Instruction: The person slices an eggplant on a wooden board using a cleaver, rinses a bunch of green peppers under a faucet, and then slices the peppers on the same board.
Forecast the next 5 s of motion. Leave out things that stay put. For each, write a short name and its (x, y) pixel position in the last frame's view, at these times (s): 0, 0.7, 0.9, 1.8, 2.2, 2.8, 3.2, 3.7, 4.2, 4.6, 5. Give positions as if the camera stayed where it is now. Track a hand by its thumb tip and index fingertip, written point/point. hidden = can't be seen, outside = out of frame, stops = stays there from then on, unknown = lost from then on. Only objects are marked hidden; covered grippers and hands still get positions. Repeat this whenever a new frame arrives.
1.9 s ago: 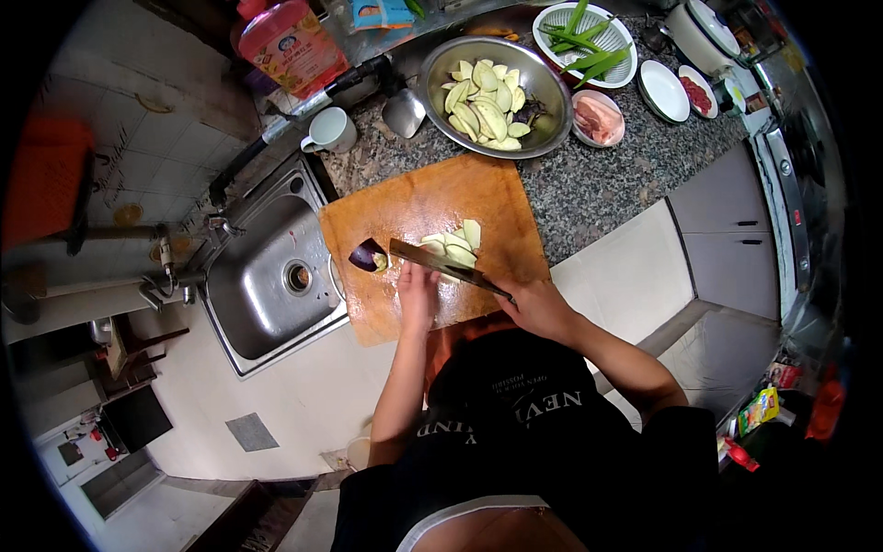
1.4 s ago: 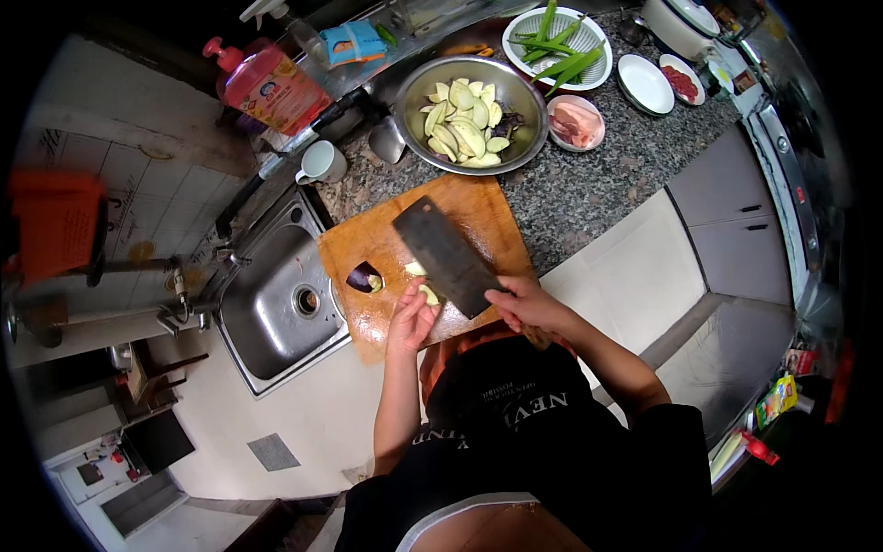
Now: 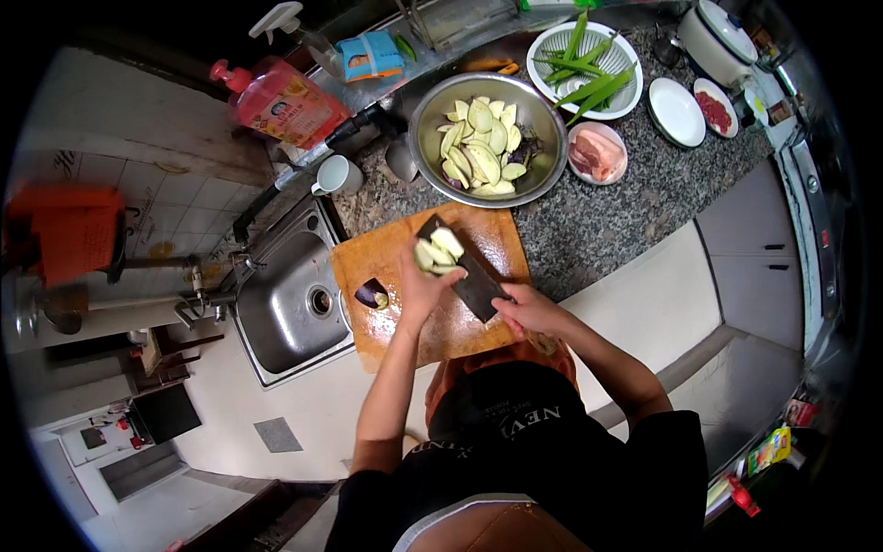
cleaver with wooden handle: (466, 275) (521, 156) (532, 203) (465, 298) (460, 306) (440, 287) (448, 299) (440, 295) (440, 298) (438, 306) (432, 303)
pile of eggplant slices: (439, 251) (472, 150) hidden hidden hidden hidden hidden hidden hidden hidden hidden
purple eggplant chunk: (373, 294) (373, 294) (373, 294) (435, 302) (434, 307) (442, 301) (437, 307) (436, 306) hidden hidden hidden
left hand: (463, 272)/(420, 239) (485, 165)/(475, 147) (415, 235)/(398, 218) (454, 307)/(430, 288) (444, 304)/(440, 291) (445, 302)/(441, 292) (447, 303)/(442, 294) (445, 301)/(441, 292) (444, 303)/(441, 294) stops
right hand: (495, 300)/(500, 310) (549, 205)/(547, 205) (558, 256)/(553, 250) (503, 334)/(504, 315) (502, 344)/(501, 318) (490, 315)/(480, 295) (497, 326)/(487, 304) (490, 323)/(484, 303) (492, 324)/(481, 304) (491, 327)/(483, 311) (487, 325)/(482, 313)

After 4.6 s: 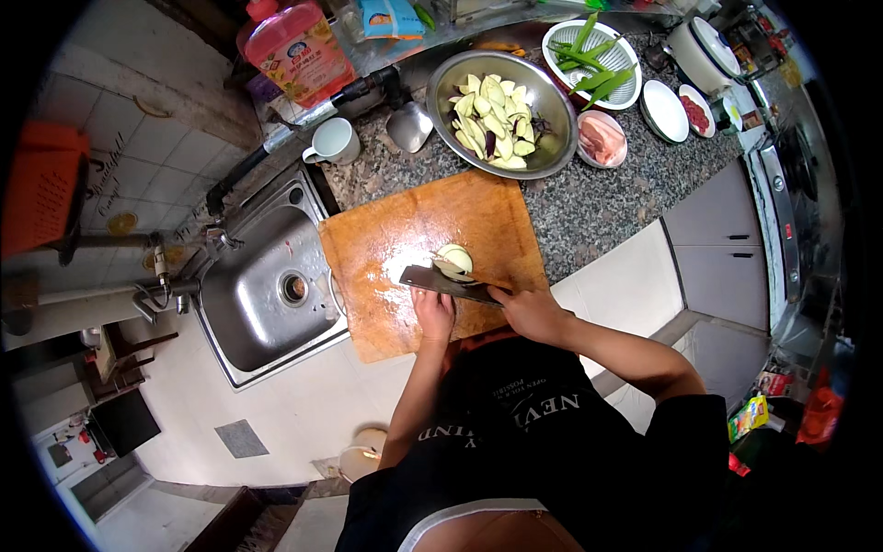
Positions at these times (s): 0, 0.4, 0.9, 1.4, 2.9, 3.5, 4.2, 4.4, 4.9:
cleaver with wooden handle: (447, 284) (441, 281) (438, 279) (439, 284) (445, 282) (433, 285) (433, 286) (421, 277) (437, 278)
right hand: (505, 304)/(494, 288) (502, 302)/(493, 290) (500, 296)/(489, 293) (498, 301)/(487, 289) (503, 299)/(493, 291) (489, 298)/(479, 292) (492, 302)/(485, 295) (474, 291)/(466, 283) (484, 297)/(479, 288)

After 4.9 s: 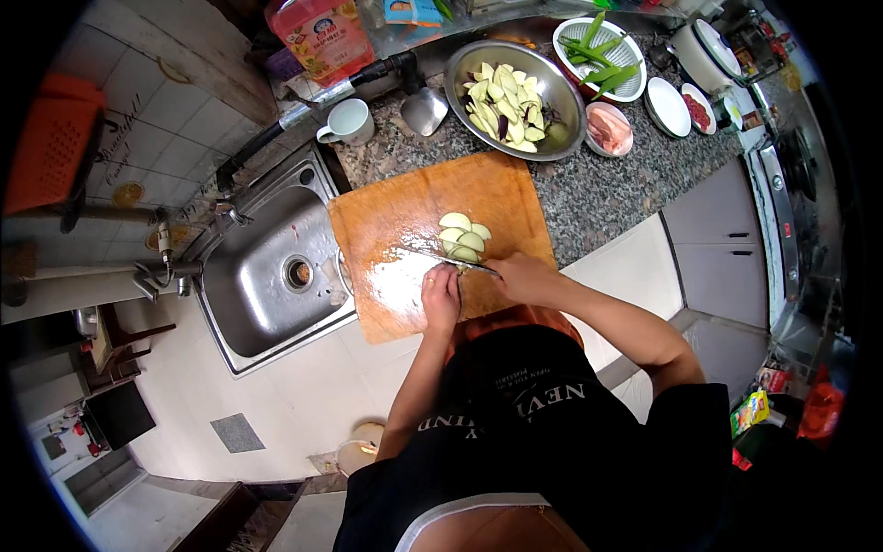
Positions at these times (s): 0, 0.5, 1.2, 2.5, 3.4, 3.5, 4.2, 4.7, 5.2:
cleaver with wooden handle: (448, 259) (445, 264) (440, 257) (522, 230) (492, 251) (486, 262) (536, 170) (600, 141) (509, 225)
purple eggplant chunk: (447, 269) (446, 271) (446, 272) (426, 246) hidden hidden hidden hidden hidden
pile of eggplant slices: (462, 236) (462, 236) (462, 236) (462, 236) (447, 248) (442, 252) (486, 127) (505, 107) hidden
left hand: (453, 272)/(453, 271) (452, 274)/(452, 273) (451, 273)/(451, 273) (439, 247)/(430, 232) (465, 264)/(427, 230) (466, 252)/(437, 230) (519, 131)/(504, 107) (491, 92)/(485, 88) (428, 128)/(434, 131)
right hand: (495, 279)/(489, 271) (492, 280)/(485, 272) (487, 280)/(482, 277) (541, 266)/(548, 274) (515, 279)/(514, 282) (508, 286)/(507, 289) (544, 209)/(549, 212) (603, 194)/(600, 197) (536, 265)/(523, 244)

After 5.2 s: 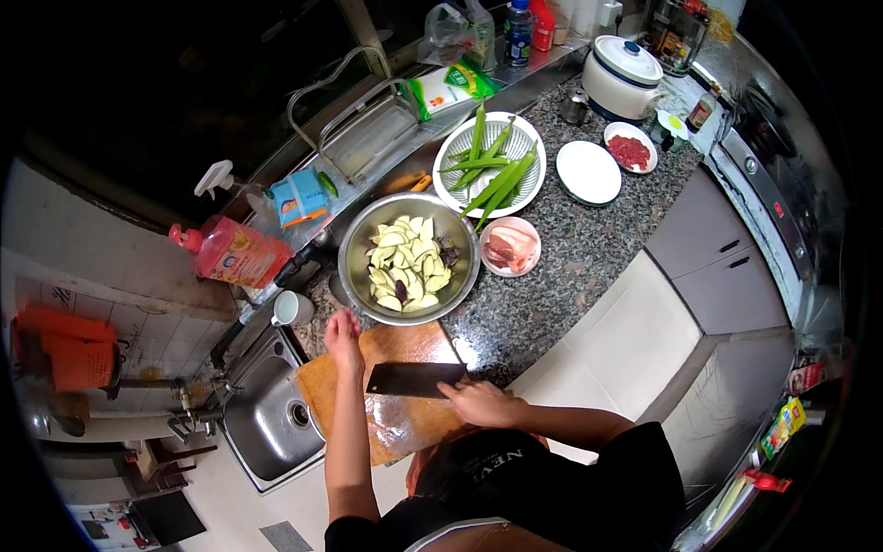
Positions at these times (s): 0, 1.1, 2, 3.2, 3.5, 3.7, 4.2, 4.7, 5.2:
bunch of long green peppers: (490, 168) (490, 168) (490, 168) (478, 170) (475, 168) (477, 174) (477, 158) (449, 138) (457, 150)
left hand: (339, 311)/(347, 310) (383, 448)/(395, 447) (498, 236)/(485, 205) (485, 192)/(467, 163) (481, 192)/(467, 165) (482, 196)/(470, 170) (483, 178)/(471, 159) (458, 168)/(438, 146) (455, 177)/(441, 155)
right hand: (458, 403)/(445, 386) (541, 429)/(545, 429) (588, 401)/(583, 397) (615, 401)/(610, 403) (616, 395)/(611, 399) (616, 390)/(612, 393) (629, 335)/(631, 336) (487, 177)/(479, 162) (520, 225)/(471, 199)

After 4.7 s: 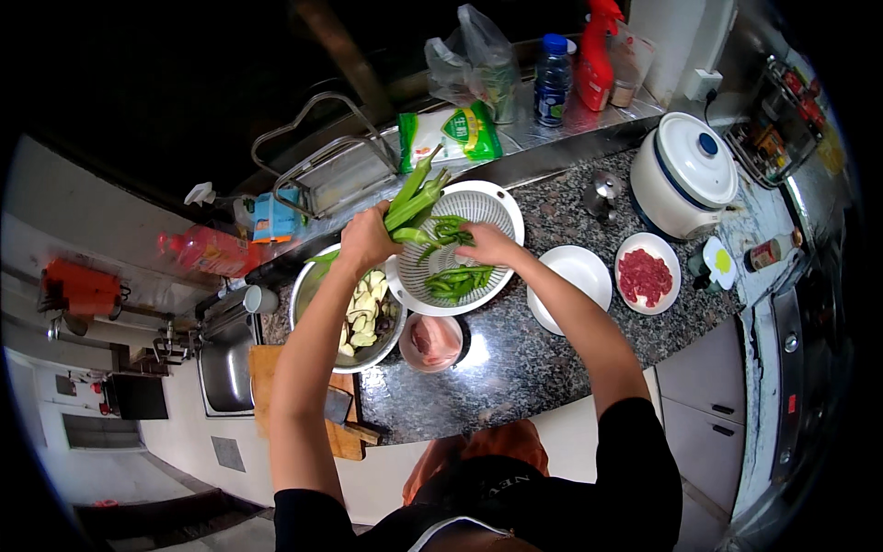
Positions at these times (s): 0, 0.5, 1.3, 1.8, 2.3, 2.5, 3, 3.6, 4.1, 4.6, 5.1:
bunch of long green peppers: (397, 215) (410, 226) (449, 234) stops
bunch of small green peppers: (457, 276) (448, 281) (460, 280) (466, 282) (459, 266) (462, 242) (387, 248) (235, 413) (221, 395) (266, 349) (262, 350)
left hand: (401, 248)/(394, 215) (405, 250)/(399, 222) (442, 295)/(450, 258) (465, 305)/(458, 270) (454, 289)/(457, 259) (456, 263)/(454, 231) (386, 270)/(369, 237) (241, 422)/(230, 401) (226, 406)/(221, 391) (267, 363)/(270, 351) (260, 387)/(263, 379)
right hand: (456, 251)/(460, 229) (474, 311)/(440, 263) (486, 280)/(470, 269) (492, 290)/(484, 277) (482, 287)/(467, 260) (480, 265)/(472, 241) (399, 274)/(390, 261) (248, 428)/(244, 420) (232, 406)/(227, 402) (268, 361)/(272, 346) (256, 368)/(258, 361)

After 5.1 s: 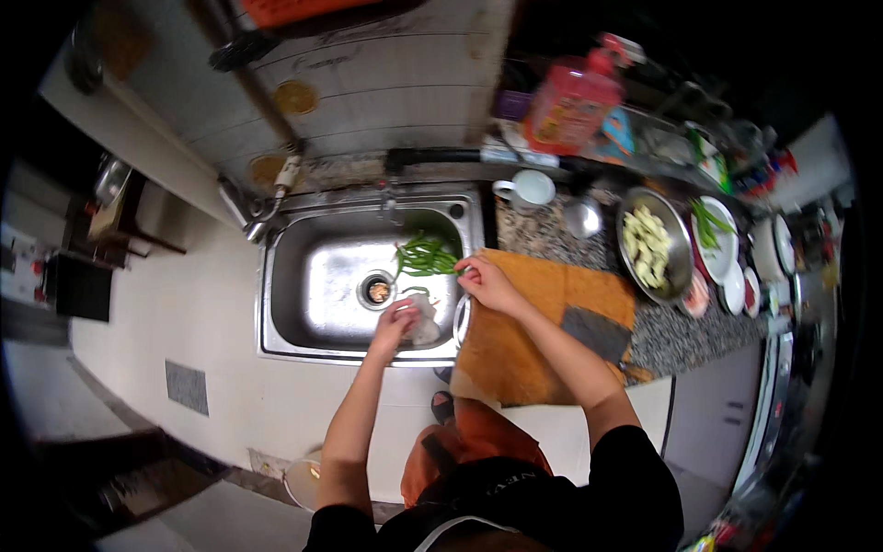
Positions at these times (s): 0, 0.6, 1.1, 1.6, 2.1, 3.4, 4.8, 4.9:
single small green pepper: hidden (718, 259) (700, 248) (692, 288) (673, 350) (482, 427) (375, 290) (380, 285)
empty white plate: (733, 288) (733, 288) (733, 288) (733, 288) (731, 282) (672, 349) (641, 305) (641, 305)
left hand: (409, 314)/(411, 302) (434, 384)/(434, 379) (592, 365)/(592, 364) (644, 352)/(637, 330) (661, 352)/(660, 354) (466, 414)/(481, 405) (372, 280)/(379, 278) (380, 272)/(388, 270)
right hand: (458, 282)/(458, 273) (678, 336)/(677, 333) (694, 252)/(690, 247) (699, 280)/(696, 274) (721, 301)/(732, 303) (667, 370)/(670, 370) (388, 212)/(384, 193) (389, 211)/(384, 192)

